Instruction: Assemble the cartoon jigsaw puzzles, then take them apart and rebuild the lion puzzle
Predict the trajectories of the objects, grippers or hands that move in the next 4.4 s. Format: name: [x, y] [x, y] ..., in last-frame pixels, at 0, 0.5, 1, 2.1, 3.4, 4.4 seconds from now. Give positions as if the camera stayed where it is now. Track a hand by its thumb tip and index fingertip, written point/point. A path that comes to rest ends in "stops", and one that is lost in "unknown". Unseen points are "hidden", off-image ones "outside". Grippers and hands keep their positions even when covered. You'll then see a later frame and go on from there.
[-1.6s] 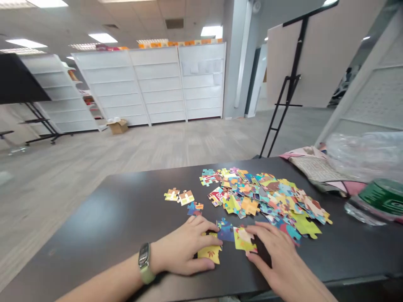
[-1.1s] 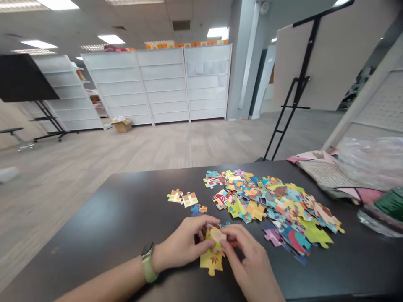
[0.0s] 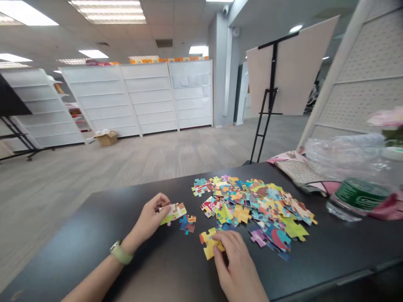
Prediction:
yellow puzzle piece with small plant: [212, 243] [209, 245] [204, 234] [203, 232] [212, 244] [205, 253]
green and cream puzzle piece: [167, 216] [177, 220] [173, 217] [167, 211] stops
yellow puzzle piece with multicolored pattern: hidden hidden hidden [193, 270] [193, 270] [172, 264]
left hand: [171, 207]/[168, 205] [181, 224]/[187, 212] [180, 219]/[183, 208] [192, 262]/[203, 243] [185, 247]/[183, 239] [181, 284]/[181, 250]
right hand: [219, 244]/[211, 243] [212, 258]/[207, 249] [267, 216]/[270, 199] [233, 249]/[214, 235] [227, 245]/[216, 234] [219, 263]/[206, 245]

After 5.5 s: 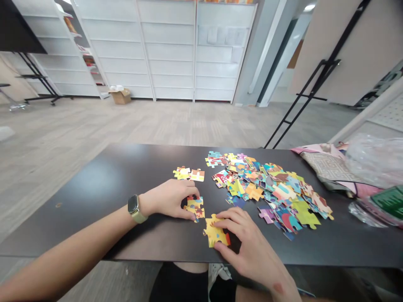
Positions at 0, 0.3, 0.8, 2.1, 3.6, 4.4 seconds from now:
yellow puzzle piece with small plant: [216, 232] [216, 232] [216, 232] [220, 223] [220, 223] [203, 225]
yellow puzzle piece with multicolored pattern: [195, 207] [197, 210] [204, 210] [205, 212] [204, 211] [187, 210]
orange puzzle piece with grass and mane edge: hidden hidden hidden hidden [284, 208] [220, 217]
left hand: [197, 222]/[198, 200] [198, 225]/[199, 202] [199, 222]/[213, 201] [201, 220]/[217, 215] [203, 220]/[218, 216] [198, 227]/[195, 218]
right hand: [219, 241]/[213, 228] [219, 241]/[212, 229] [234, 237]/[228, 216] [243, 212]/[236, 193] [282, 211]/[275, 201] [226, 221]/[222, 210]

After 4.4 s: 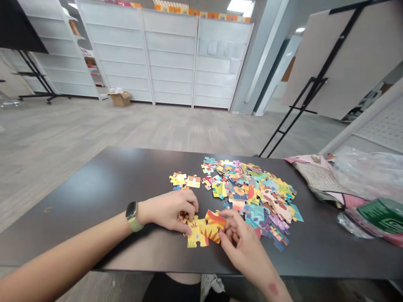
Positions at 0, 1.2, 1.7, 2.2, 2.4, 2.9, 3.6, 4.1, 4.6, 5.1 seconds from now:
yellow puzzle piece with small plant: [197, 233] [192, 228] [191, 222] [192, 215] [193, 217] [193, 217] [189, 221] [189, 218] stops
orange puzzle piece with grass and mane edge: [215, 226] [212, 237] [212, 237] [210, 242] stops
left hand: [192, 235]/[189, 226] [192, 244]/[197, 219] [192, 236]/[190, 217] [193, 226]/[194, 212] [194, 226]/[197, 214] [195, 226]/[199, 216] [191, 232]/[196, 219] [192, 228]/[197, 216] stops
right hand: [221, 230]/[217, 218] [218, 248]/[209, 236] [218, 250]/[211, 237] [215, 254]/[212, 253] [215, 254]/[210, 251] [213, 253]/[209, 250] [215, 248]/[210, 245] stops

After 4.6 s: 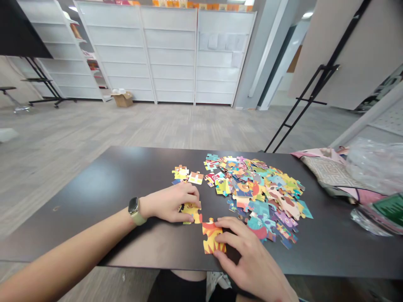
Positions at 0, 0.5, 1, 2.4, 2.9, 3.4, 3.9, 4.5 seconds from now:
lion face puzzle piece: hidden hidden hidden [261, 188] [213, 219] [211, 217] stops
left hand: [195, 222]/[200, 211] [195, 223]/[200, 212] [194, 223]/[201, 212] [198, 220]/[207, 215] [199, 225]/[203, 210] [198, 224]/[203, 209] [198, 225]/[202, 217] [181, 170]/[184, 172]
right hand: [221, 249]/[213, 244] [220, 249]/[214, 245] [221, 250]/[214, 245] [261, 191]/[263, 187] [211, 203]/[204, 199] [208, 202]/[205, 208] [214, 230]/[205, 213] [237, 234]/[228, 215]

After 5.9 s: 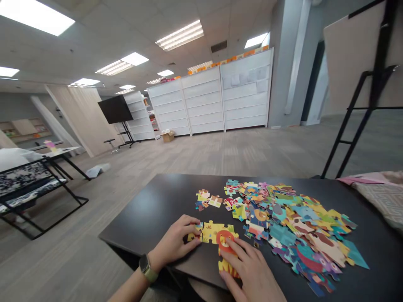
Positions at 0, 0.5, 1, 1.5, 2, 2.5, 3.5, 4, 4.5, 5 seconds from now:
yellow puzzle piece with multicolored pattern: [195, 232] [196, 228] [194, 211] [191, 213] [188, 212] [187, 218] [187, 218] [185, 216] stops
orange lion body corner puzzle piece: hidden hidden hidden hidden hidden hidden [281, 205] [232, 245] [235, 260] [230, 258]
left hand: [200, 240]/[200, 238] [201, 239]/[205, 218] [197, 221]/[200, 208] [194, 219]/[200, 210] [194, 214]/[195, 214] [196, 209]/[197, 210] [195, 206]/[197, 210] [193, 208]/[197, 209] [219, 267]/[220, 243] [219, 267]/[221, 262]
right hand: [225, 270]/[218, 253] [225, 270]/[219, 252] [225, 269]/[219, 252] [224, 276]/[217, 253] [235, 241]/[234, 223] [294, 194]/[290, 190] [288, 206]/[287, 197] [234, 238]/[242, 241] [238, 253]/[240, 246] [239, 256]/[242, 256]

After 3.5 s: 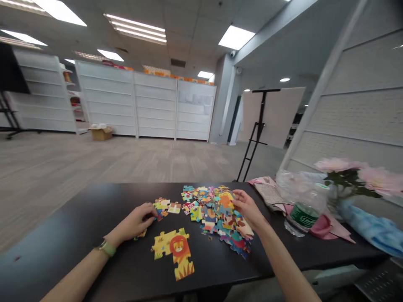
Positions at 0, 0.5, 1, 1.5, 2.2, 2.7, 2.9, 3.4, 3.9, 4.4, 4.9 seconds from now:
orange lion body corner puzzle piece: [227, 201] [194, 244] [196, 257] [192, 257] [187, 253] stops
yellow lion tail puzzle piece: hidden hidden hidden hidden [247, 219] [247, 203] [194, 216] [182, 232] [193, 233] stops
left hand: [155, 216]/[158, 220] [156, 218]/[160, 219] [184, 269]/[184, 245] [185, 268]/[185, 264] [177, 253]/[175, 237] [179, 258]/[177, 229] [180, 256]/[176, 225] [178, 259]/[181, 245] unknown
right hand: [231, 201]/[229, 195] [197, 237]/[202, 237] [198, 249]/[199, 243] [200, 251]/[201, 251] [241, 218]/[239, 215] [241, 199]/[244, 200] [203, 212]/[201, 209] [184, 233]/[182, 226] [226, 213]/[224, 200] [240, 195]/[240, 194] [245, 189]/[240, 191]

